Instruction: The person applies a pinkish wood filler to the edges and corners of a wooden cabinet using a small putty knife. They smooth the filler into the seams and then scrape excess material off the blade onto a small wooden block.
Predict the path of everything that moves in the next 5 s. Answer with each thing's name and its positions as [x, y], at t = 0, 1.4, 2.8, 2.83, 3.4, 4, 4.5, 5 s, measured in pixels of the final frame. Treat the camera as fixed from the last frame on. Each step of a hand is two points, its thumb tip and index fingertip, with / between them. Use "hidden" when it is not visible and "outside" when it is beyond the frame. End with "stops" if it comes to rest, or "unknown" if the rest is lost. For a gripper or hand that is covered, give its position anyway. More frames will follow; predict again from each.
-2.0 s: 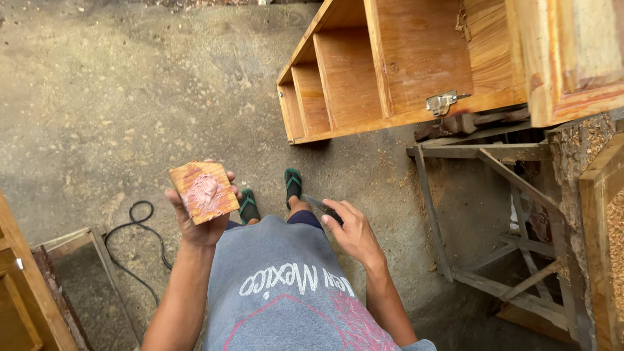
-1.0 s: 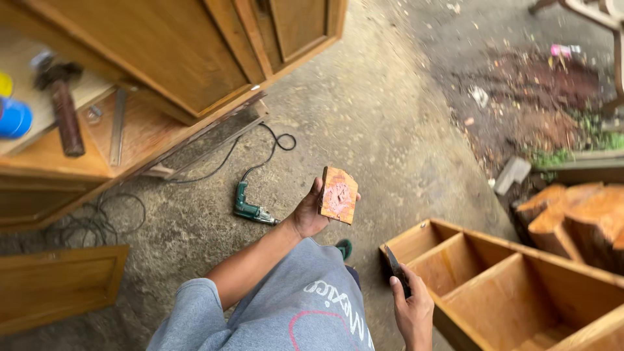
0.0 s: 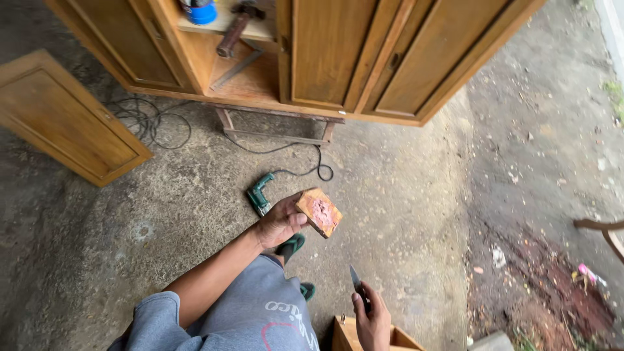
small wooden block with pink filler: [320, 212] [91, 160] [221, 109] [224, 114] [209, 209] [194, 278] outside outside
small dark putty knife: [359, 288] [244, 191] [256, 173] [252, 186] [164, 278] [85, 313] outside outside
left hand: [302, 220]/[317, 195] [85, 178]/[109, 155] [209, 111]/[233, 109] [215, 115]/[239, 114] [199, 216]/[231, 220] [192, 268]/[233, 267] outside outside
right hand: [357, 295]/[363, 284] [232, 188]/[239, 188] [246, 163]/[252, 168] [244, 175]/[250, 179] [156, 271]/[169, 272] [92, 318]/[101, 312] outside outside

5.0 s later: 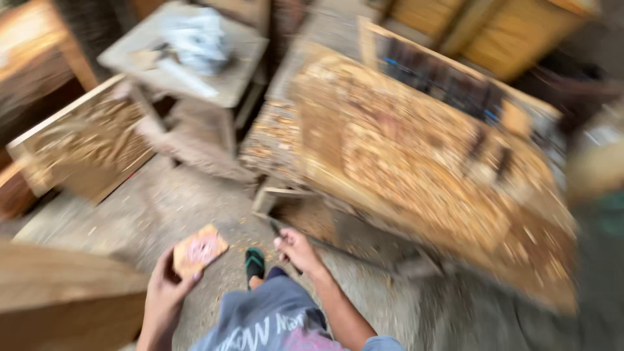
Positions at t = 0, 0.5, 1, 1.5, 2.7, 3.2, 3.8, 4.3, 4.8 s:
small wooden block with pink filler: [200, 250] [242, 74] outside outside [146, 28] stops
small dark putty knife: [284, 244] [330, 138] [334, 126] [267, 81] [246, 40] [240, 30] [204, 43] [171, 54] [171, 54]
left hand: [199, 274]/[181, 245] [238, 83]/[229, 68] outside [211, 3]/[222, 3] [205, 19]/outside [175, 71]/[148, 49] [110, 60]/[88, 59] outside outside
right hand: [278, 241]/[277, 237] [326, 137]/[324, 132] [330, 109]/[334, 105] [252, 65]/[261, 61] [235, 35]/[239, 31] [235, 30]/[236, 18] [169, 37]/[174, 27] [90, 42]/[98, 31] [91, 58]/[107, 54]

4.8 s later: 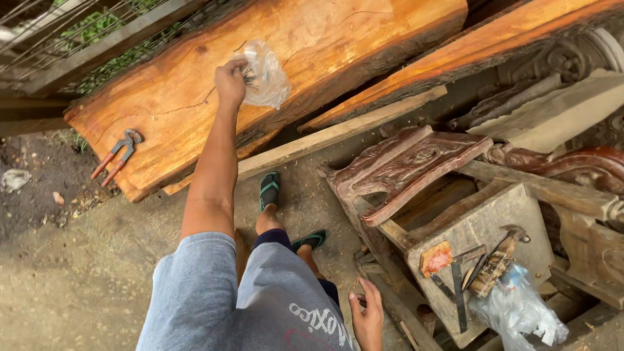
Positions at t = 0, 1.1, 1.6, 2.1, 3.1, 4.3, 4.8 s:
small clear plastic bag: [261, 75] outside outside outside outside stops
white plastic bag with printed paper and nails: [517, 309] [517, 309] [517, 309] [517, 309] [527, 311] [515, 289] [531, 302]
left hand: [236, 62]/[240, 50] [327, 257]/[322, 253] [570, 316]/[551, 312] [578, 316]/[576, 302] [510, 318]/[533, 319] [532, 296]/[547, 286] [539, 304]/[561, 300]
right hand: [352, 294]/[361, 279] outside outside outside [535, 347]/[538, 339] [516, 305]/[522, 302] [541, 332]/[548, 332]

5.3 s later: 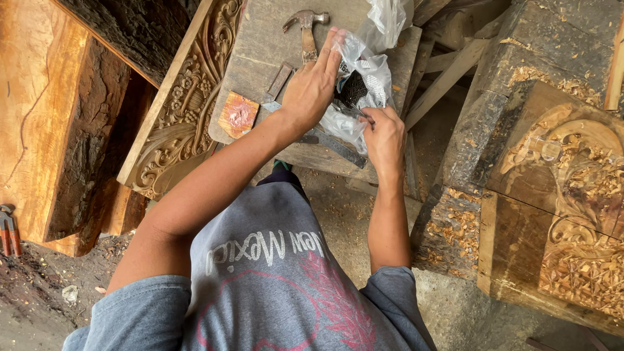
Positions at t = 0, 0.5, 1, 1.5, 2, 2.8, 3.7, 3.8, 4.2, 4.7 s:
white plastic bag with printed paper and nails: [357, 92] [364, 90] [367, 90] [368, 84] [383, 86] [384, 91] [373, 90] [368, 89] [358, 94] [363, 80]
left hand: [320, 80]/[331, 43] [313, 90]/[339, 37] [306, 101]/[339, 44] [318, 82]/[341, 28] [315, 84]/[344, 54] [351, 92]/[358, 78] [343, 76]/[338, 77] [337, 76]/[333, 78] [312, 70]/[322, 69] [338, 85]/[342, 83]
right hand: [364, 119]/[366, 107] [363, 119]/[377, 89] [360, 126]/[378, 86] [341, 124]/[350, 84] [390, 95]/[387, 83] [384, 128]/[375, 116] [378, 130]/[371, 120] [374, 133]/[368, 122] [367, 136]/[360, 125] [372, 112]/[368, 93]

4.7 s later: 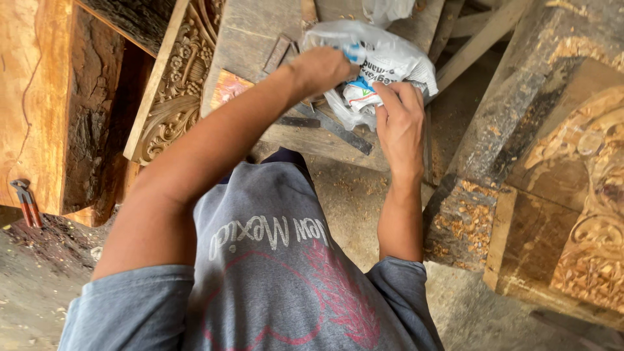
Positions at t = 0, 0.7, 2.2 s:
white plastic bag with printed paper and nails: [374, 70] [377, 103] [408, 103]
red-handled pincers: [26, 202] [26, 202] outside
left hand: [348, 72]/[353, 69] [353, 163]/[360, 140] outside
right hand: [380, 107]/[377, 86] [339, 112]/[346, 98] [235, 210]/[255, 203]

